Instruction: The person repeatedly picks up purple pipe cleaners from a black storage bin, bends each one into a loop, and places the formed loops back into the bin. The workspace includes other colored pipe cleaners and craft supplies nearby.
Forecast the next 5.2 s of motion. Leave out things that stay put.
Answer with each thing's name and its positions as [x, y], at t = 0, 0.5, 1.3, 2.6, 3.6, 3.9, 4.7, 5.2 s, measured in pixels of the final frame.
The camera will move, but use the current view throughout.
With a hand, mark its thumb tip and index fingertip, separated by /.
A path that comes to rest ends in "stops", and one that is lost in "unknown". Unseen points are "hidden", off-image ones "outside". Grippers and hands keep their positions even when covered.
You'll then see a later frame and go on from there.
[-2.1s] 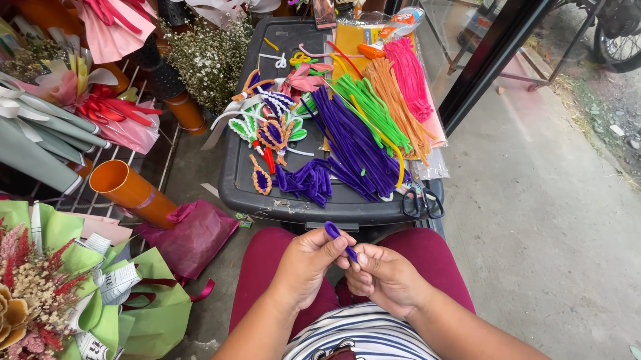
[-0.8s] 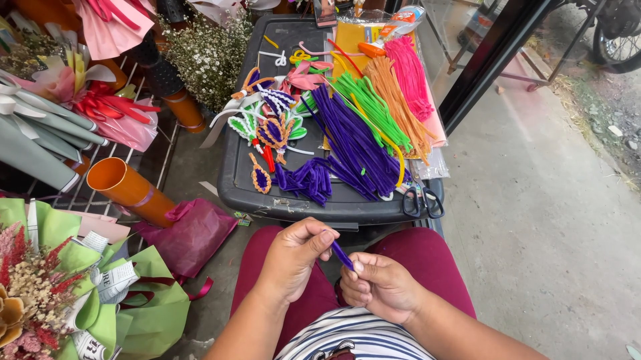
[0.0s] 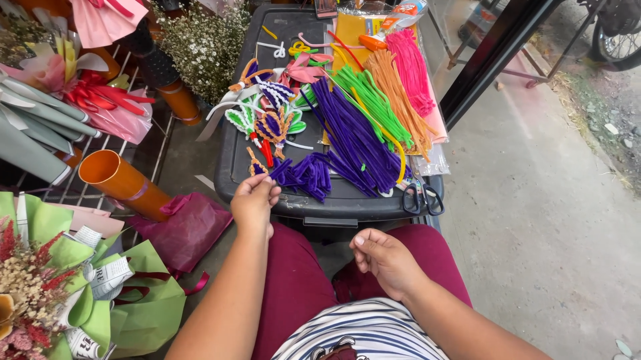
purple pipe cleaner: hidden hidden [364, 182] [321, 245] [321, 225] [340, 201] [350, 219] [349, 219]
left hand: [268, 180]/[268, 175] [301, 219]/[297, 202] [296, 219]/[298, 209] [303, 204]/[307, 200] [286, 200]/[291, 197] [308, 216]/[309, 207] [351, 242]/[350, 238] [348, 238]/[347, 236]
right hand: [356, 240]/[354, 247] [357, 203]/[365, 191] [384, 206]/[382, 198] [341, 275]/[338, 277] [352, 252]/[347, 253] [367, 231]/[361, 225] [353, 242]/[351, 244] [351, 245]/[351, 255]

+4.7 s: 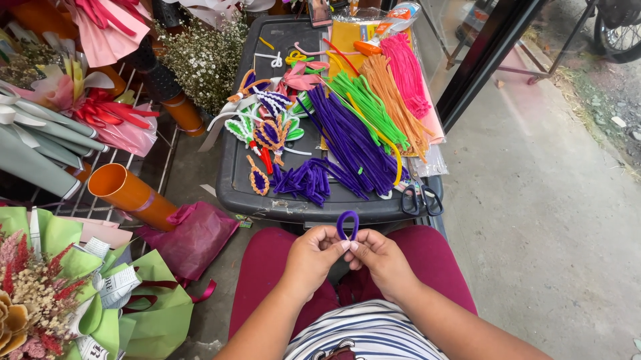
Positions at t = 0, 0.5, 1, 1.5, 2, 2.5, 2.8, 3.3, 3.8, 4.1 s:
purple pipe cleaner: [348, 222] [346, 222] [348, 223] [334, 237] [336, 243] [337, 243] [337, 247] [334, 250] [327, 255] [329, 255]
left hand: [348, 245]/[347, 241] [346, 241]/[345, 239] [347, 243]/[345, 242] [350, 252]/[353, 249] [342, 245]/[344, 244] [334, 234]/[337, 234] [328, 232]/[331, 234] [275, 206]/[276, 210] [321, 237]/[320, 244] [318, 248]/[308, 259]
right hand: [351, 245]/[349, 247] [348, 248]/[349, 258] [349, 252]/[349, 261] [354, 259]/[343, 271] [353, 263]/[354, 277] [354, 263]/[356, 276] [353, 265]/[355, 276] [353, 271]/[354, 281] [340, 266]/[344, 274] [343, 262]/[349, 268]

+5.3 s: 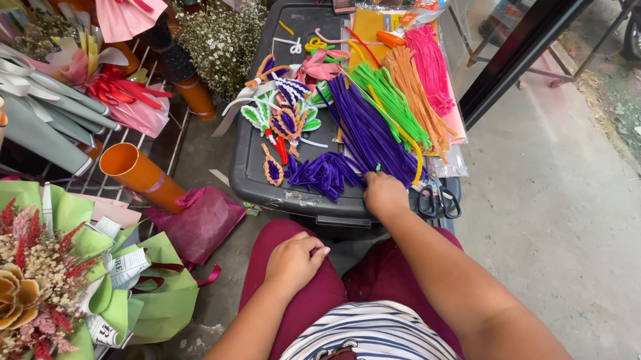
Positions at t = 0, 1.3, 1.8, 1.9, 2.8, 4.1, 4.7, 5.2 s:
purple pipe cleaner: hidden [362, 159] [358, 167] [355, 181] [344, 218] [364, 195] [368, 210] [367, 211]
left hand: [323, 252]/[323, 253] [324, 251]/[323, 253] [317, 217]/[322, 212] [320, 203]/[323, 191] [310, 193]/[311, 196] [333, 217]/[329, 209] [373, 237]/[373, 233] [368, 235]/[368, 225]
right hand: [368, 190]/[369, 181] [378, 176]/[378, 170] [378, 192]/[376, 183] [374, 204]/[373, 194] [368, 234]/[365, 232] [395, 220]/[393, 215] [381, 231]/[381, 237] [376, 236]/[375, 245]

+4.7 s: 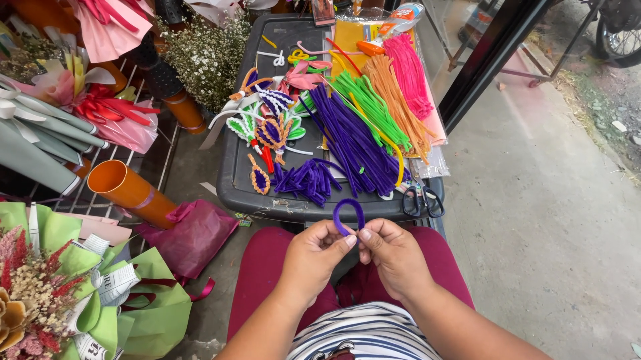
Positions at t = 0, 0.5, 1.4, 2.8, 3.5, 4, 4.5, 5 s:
purple pipe cleaner: [348, 212] [347, 214] [333, 235] [348, 188] [340, 185] stops
purple pipe cleaner: hidden hidden hidden hidden [349, 173] [323, 202] [329, 222] [346, 207]
left hand: [354, 239]/[354, 235] [349, 237]/[348, 228] [349, 247]/[354, 245] [282, 223]/[292, 222] [302, 238]/[312, 236] [301, 230]/[300, 212] [309, 244]/[309, 243] [333, 235]/[339, 224]
right hand: [362, 233]/[363, 238] [358, 237]/[357, 246] [353, 258]/[352, 267] [354, 203]/[359, 215] [345, 202]/[358, 188] [353, 220]/[345, 215] [353, 219]/[348, 208] [366, 222]/[360, 211]

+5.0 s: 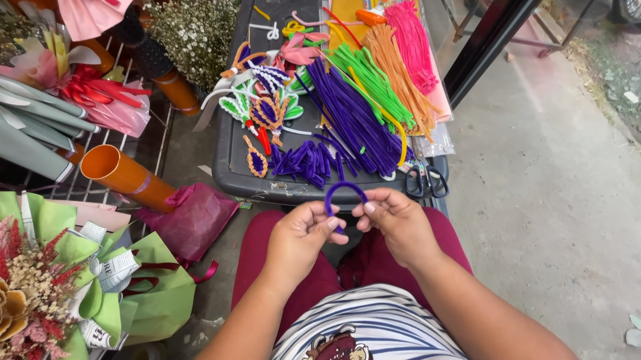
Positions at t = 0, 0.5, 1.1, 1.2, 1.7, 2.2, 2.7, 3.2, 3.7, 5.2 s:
purple pipe cleaner: [346, 190] [353, 192] [354, 200] [345, 210] [336, 231] [341, 186] hidden hidden hidden hidden
purple pipe cleaner: hidden hidden hidden hidden hidden hidden hidden [350, 164] [330, 208] [346, 191]
left hand: [332, 220]/[338, 209] [354, 214]/[350, 214] [357, 223]/[356, 211] [375, 239]/[379, 216] [344, 230]/[349, 229] [242, 192]/[253, 194] [318, 229]/[320, 227] [316, 229]/[320, 228] [305, 223]/[305, 221] [340, 206]/[339, 202]
right hand: [366, 206]/[361, 194] [366, 216]/[362, 219] [357, 230]/[352, 239] [356, 236]/[353, 248] [359, 251]/[357, 262] [352, 203]/[352, 209] [337, 183]/[349, 172] [349, 179]/[349, 167] [356, 209]/[354, 203] [360, 214]/[363, 207]

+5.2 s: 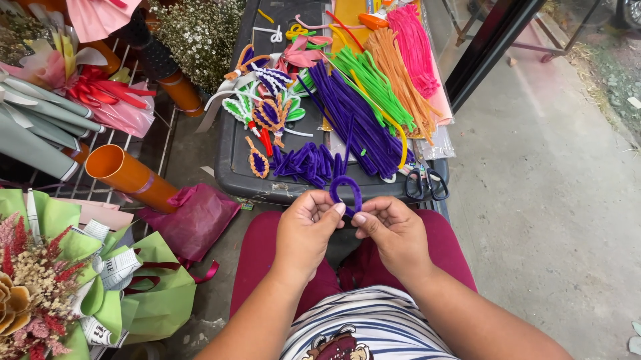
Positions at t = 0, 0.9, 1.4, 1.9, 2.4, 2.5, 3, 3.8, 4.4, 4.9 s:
purple pipe cleaner: [346, 192] [342, 200] [335, 204] [344, 211] [338, 218] [338, 220] [329, 222] [339, 169] stops
purple pipe cleaner: [349, 145] [349, 145] [349, 145] [349, 145] [349, 145] [349, 145] [349, 145] [349, 145] [351, 164] [356, 236]
left hand: [339, 207]/[338, 203] [347, 211]/[343, 202] [346, 207]/[344, 212] [362, 235]/[366, 224] [331, 203]/[340, 208] [331, 203]/[341, 209] [313, 198]/[324, 201] [326, 241]/[328, 234] [317, 234]/[324, 224] [327, 241]/[328, 238]
right hand: [359, 215]/[362, 208] [353, 222]/[351, 221] [352, 225]/[347, 226] [355, 235]/[352, 249] [357, 236]/[355, 252] [354, 238]/[355, 253] [340, 237]/[340, 252] [325, 171]/[343, 161] [365, 190]/[365, 180] [381, 235]/[381, 230]

